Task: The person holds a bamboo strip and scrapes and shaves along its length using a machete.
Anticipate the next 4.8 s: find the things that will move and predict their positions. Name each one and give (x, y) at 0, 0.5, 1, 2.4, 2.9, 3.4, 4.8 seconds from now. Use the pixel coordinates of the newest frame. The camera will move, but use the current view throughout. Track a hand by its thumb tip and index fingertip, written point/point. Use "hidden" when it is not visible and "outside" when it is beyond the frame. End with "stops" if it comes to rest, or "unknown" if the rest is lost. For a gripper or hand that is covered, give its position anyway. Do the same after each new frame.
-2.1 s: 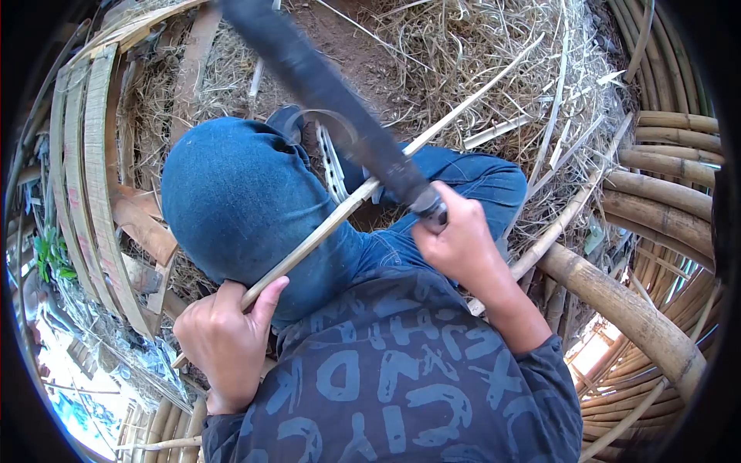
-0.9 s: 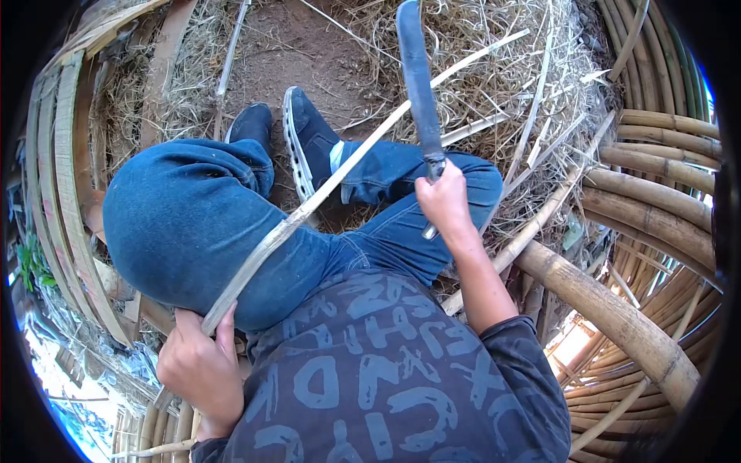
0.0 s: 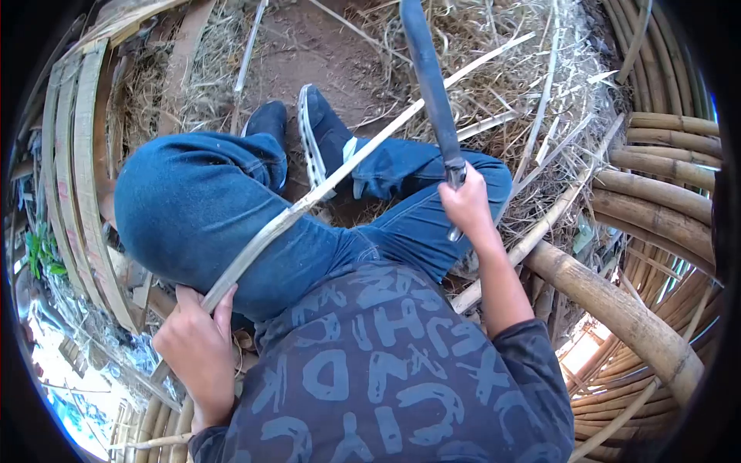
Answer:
machete: (439, 110) (406, 117) (465, 100) (392, 133) (413, 128) (440, 121) (404, 120)
long thin bamboo strip: (337, 176) (329, 173) (331, 181) (313, 186) (327, 173) (323, 177) (319, 184)
right hand: (444, 182)/(448, 176) (415, 188)/(421, 179) (453, 162)/(457, 161) (421, 210)/(423, 203) (418, 210)/(421, 202) (437, 199)/(440, 194) (438, 196)/(442, 186)

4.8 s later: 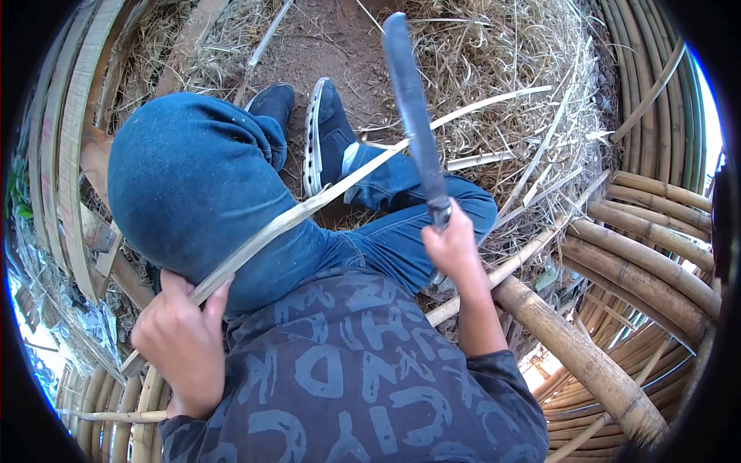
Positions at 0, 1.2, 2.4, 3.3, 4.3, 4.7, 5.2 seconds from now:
machete: (421, 141) (455, 146) (412, 159) (436, 159) (447, 161) (424, 166) (411, 156)
long thin bamboo strip: (338, 189) (335, 198) (326, 195) (325, 199) (338, 196) (320, 200) (334, 199)
right hand: (437, 220)/(442, 212) (443, 230)/(443, 217) (431, 241)/(437, 226) (432, 244)/(436, 232) (429, 241)/(433, 227) (422, 249)/(427, 237) (414, 252)/(417, 236)

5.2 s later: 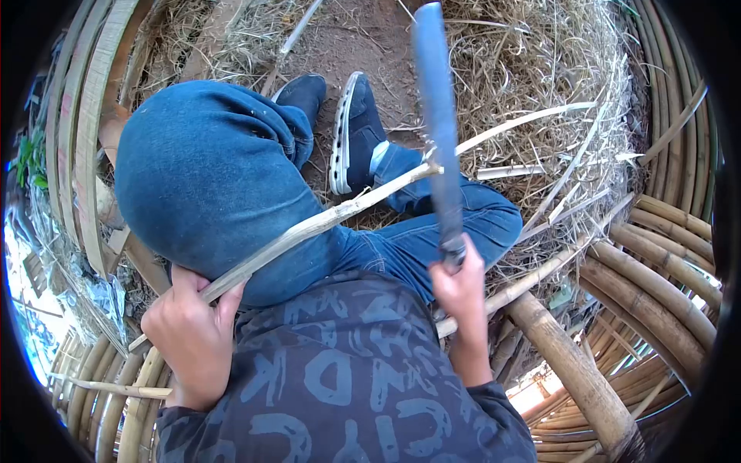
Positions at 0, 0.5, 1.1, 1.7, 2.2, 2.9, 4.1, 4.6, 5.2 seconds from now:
machete: (443, 162) (462, 171) (415, 180) (426, 180) (425, 183) (423, 181) (429, 173) (429, 182) (416, 183)
long thin bamboo strip: (361, 203) (354, 202) (353, 200) (353, 200) (359, 198) (350, 197) (373, 181) (371, 180) (359, 170)
left hand: (237, 276)/(198, 281) (238, 275)/(199, 279) (241, 274)/(199, 281) (244, 274)/(199, 274) (237, 274)/(198, 268) (240, 274)/(199, 279) (288, 238)/(253, 255) (285, 235)/(247, 253) (280, 232)/(242, 246)
right hand: (437, 263)/(441, 247) (438, 259)/(444, 243) (422, 285)/(424, 267) (424, 293)/(426, 279) (431, 287)/(436, 272) (424, 301)/(425, 283) (440, 264)/(443, 251) (435, 278)/(435, 257) (429, 281)/(429, 260)

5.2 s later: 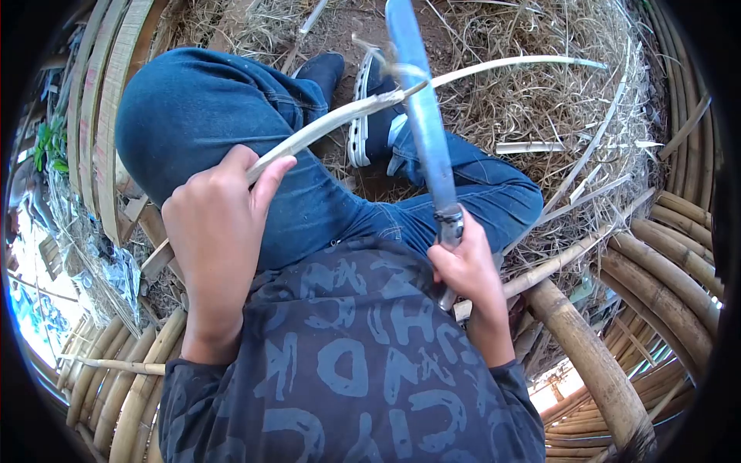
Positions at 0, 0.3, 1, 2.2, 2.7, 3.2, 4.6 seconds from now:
machete: (431, 139) (419, 141) (422, 135) (498, 123) (407, 35) (330, 22) (270, 30)
long thin bamboo strip: (368, 105) (353, 116) (346, 119) (379, 116) (347, 72) (330, 85) (324, 90)
left hand: (288, 162)/(249, 179) (285, 166)/(244, 180) (286, 166)/(246, 183) (265, 184)/(228, 194) (175, 209)/(158, 230) (187, 206)/(169, 219) (198, 196)/(182, 212)
right hand: (445, 241)/(446, 220) (444, 236)/(445, 216) (456, 228)/(459, 208) (474, 194)/(480, 194) (423, 143)/(425, 126) (361, 129)/(390, 103) (353, 80)/(387, 88)

